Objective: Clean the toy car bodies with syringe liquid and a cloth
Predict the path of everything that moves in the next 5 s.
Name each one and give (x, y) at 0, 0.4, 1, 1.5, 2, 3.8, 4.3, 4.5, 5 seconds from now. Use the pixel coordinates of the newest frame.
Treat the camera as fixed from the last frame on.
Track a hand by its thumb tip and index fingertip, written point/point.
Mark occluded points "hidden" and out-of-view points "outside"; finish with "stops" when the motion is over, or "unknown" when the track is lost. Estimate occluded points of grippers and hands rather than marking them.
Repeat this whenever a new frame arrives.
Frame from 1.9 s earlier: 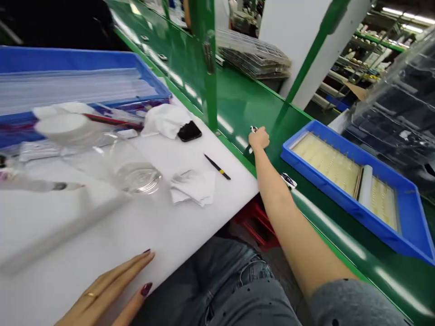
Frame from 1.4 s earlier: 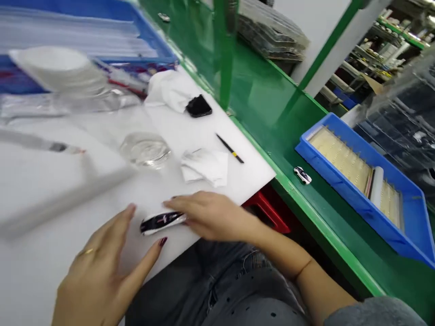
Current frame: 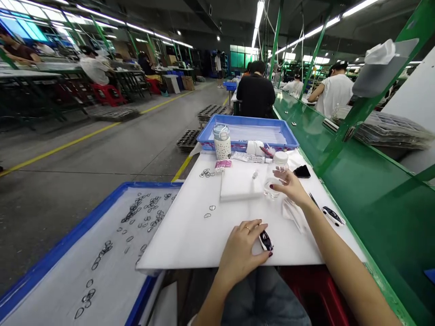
clear plastic syringe: (256, 175) (256, 175) (256, 175) (254, 174) (296, 213) (279, 209) (282, 211) (284, 212) (290, 215)
clear bottle with white cap: (276, 177) (285, 168) stops
left hand: (267, 254)/(267, 228) (270, 253)/(268, 226) (272, 248)/(267, 227) (268, 252)/(265, 227) (269, 239)/(266, 224) (273, 235)/(267, 229) stops
right hand: (271, 185)/(278, 169) (281, 178)/(294, 166) (284, 196)/(282, 188) (248, 178)/(248, 183) (291, 214)/(282, 223) (263, 197)/(282, 220) (280, 200)/(280, 220) (285, 202)/(295, 230) (266, 205)/(289, 226)

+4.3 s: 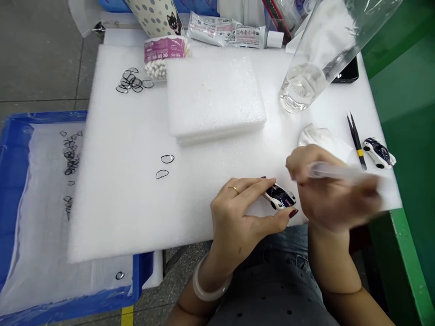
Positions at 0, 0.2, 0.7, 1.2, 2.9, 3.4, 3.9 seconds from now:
black and white toy car: (280, 197) (281, 196) (278, 197) (280, 197) (271, 198) (270, 187) (270, 187)
clear plastic syringe: (330, 172) (338, 177) (372, 200) (371, 204) (216, 46) stops
left hand: (294, 205)/(277, 182) (292, 202)/(279, 184) (292, 200)/(277, 192) (287, 198)/(278, 191) (265, 214)/(280, 189) unknown
right hand: (361, 159)/(317, 191) (386, 167)/(362, 224) (304, 185)/(357, 222) (303, 211)/(358, 225) unknown

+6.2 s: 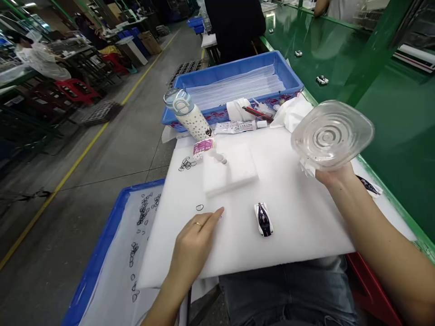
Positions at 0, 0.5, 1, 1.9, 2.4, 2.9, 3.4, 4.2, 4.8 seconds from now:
black and white toy car: (263, 219) (263, 219) (263, 219) (263, 219) (263, 219) (263, 219) (260, 217) (259, 221) (253, 218)
small white cloth: (308, 168) (311, 143) (316, 101) (255, 228) (278, 219) (280, 216) (274, 218) (271, 219) (284, 183)
clear bottle with white cap: (331, 138) (312, 138) (289, 139) (288, 134) stops
tiny black-rimmed clear window piece: hidden hidden hidden (242, 236) (244, 236) (261, 225) hidden hidden hidden
left hand: (207, 222)/(219, 211) (219, 223)/(233, 216) (223, 225)/(234, 220) (242, 239)/(246, 228) (245, 238)/(247, 231) (259, 226)/(263, 219) (258, 225)/(258, 213) (263, 232)/(266, 204) (273, 240)/(256, 198)

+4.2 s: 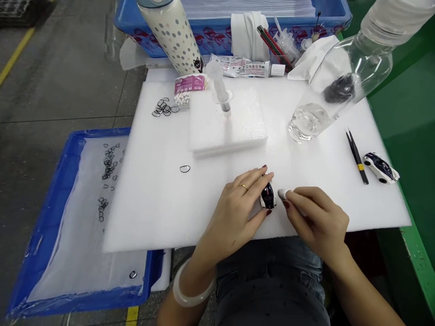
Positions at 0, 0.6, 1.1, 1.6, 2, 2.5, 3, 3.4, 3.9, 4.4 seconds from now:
black and white toy car: (268, 196) (265, 192) outside outside outside hidden hidden hidden hidden hidden
black and white toy car: (381, 168) (381, 168) (381, 168) (391, 160) (248, 204) (258, 210) (261, 207) (264, 199) stops
clear plastic syringe: (220, 91) (220, 91) (220, 91) (220, 91) (220, 91) (234, 85) (302, 171) (338, 188) (329, 175) (326, 180)
small white cloth: (283, 195) (318, 153) stops
left hand: (264, 206)/(274, 176) (274, 214)/(265, 168) (271, 210)/(275, 187) (332, 284)/(340, 276) (249, 213)/(252, 188) (273, 228)/(262, 188) (267, 219)/(269, 191) (279, 205)/(266, 184) (278, 203)/(267, 188) (281, 205)/(267, 190)
right hand: (287, 201)/(282, 196) (278, 184)/(280, 163) outside (368, 168)/(396, 142) (259, 186)/(245, 185) (212, 96)/(219, 114) (281, 172)/(277, 187) (382, 161)/(328, 210) (396, 167)/(321, 198) (375, 139)/(319, 199)

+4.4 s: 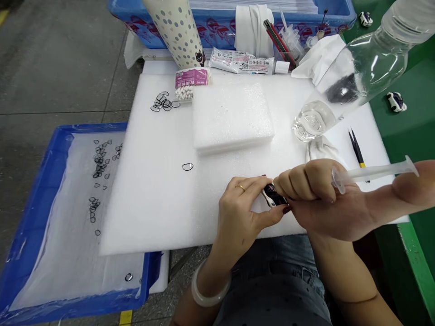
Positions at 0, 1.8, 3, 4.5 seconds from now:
clear plastic syringe: (343, 178) (260, 90) (265, 87) (265, 87)
black tweezers with yellow band: (358, 151) (358, 151) (415, 164) (432, 165)
left hand: (291, 204)/(275, 188) (289, 210)/(275, 185) (294, 217)/(275, 185) (293, 218)/(276, 185)
right hand: (409, 136)/(335, 197) (278, 16)/(264, 54) (398, 154)/(384, 158) (430, 166)/(408, 174)

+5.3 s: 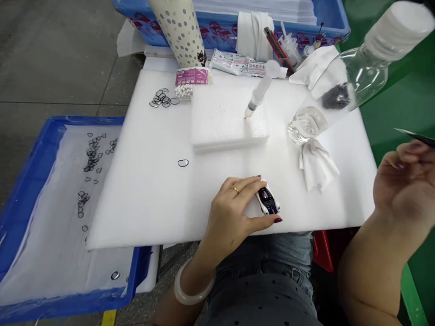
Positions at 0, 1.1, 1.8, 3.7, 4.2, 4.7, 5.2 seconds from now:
black and white toy car: (268, 201) (266, 202) (266, 203) (261, 196) stops
black and white toy car: (421, 131) (421, 131) (424, 193) (367, 146) stops
small white cloth: (317, 165) (317, 165) (317, 165) (361, 207) (321, 208) (267, 217) (271, 220)
black tweezers with yellow band: (420, 138) (355, 202) (351, 156) stops
tiny black-rimmed clear window piece: (183, 163) (183, 163) (183, 163) (180, 165) (257, 206) (252, 218) (258, 218)
left hand: (280, 217)/(267, 185) (279, 216)/(265, 185) (267, 208)/(270, 188) (180, 163)/(190, 165) (257, 208)/(261, 198) (260, 216)/(258, 205) (263, 218)/(259, 208)
right hand: (416, 136)/(412, 147) (359, 197)/(356, 194) (432, 181)/outside (346, 180)/(350, 187) (299, 203)/(306, 205) (273, 225)/(267, 220) (278, 228)/(272, 228)

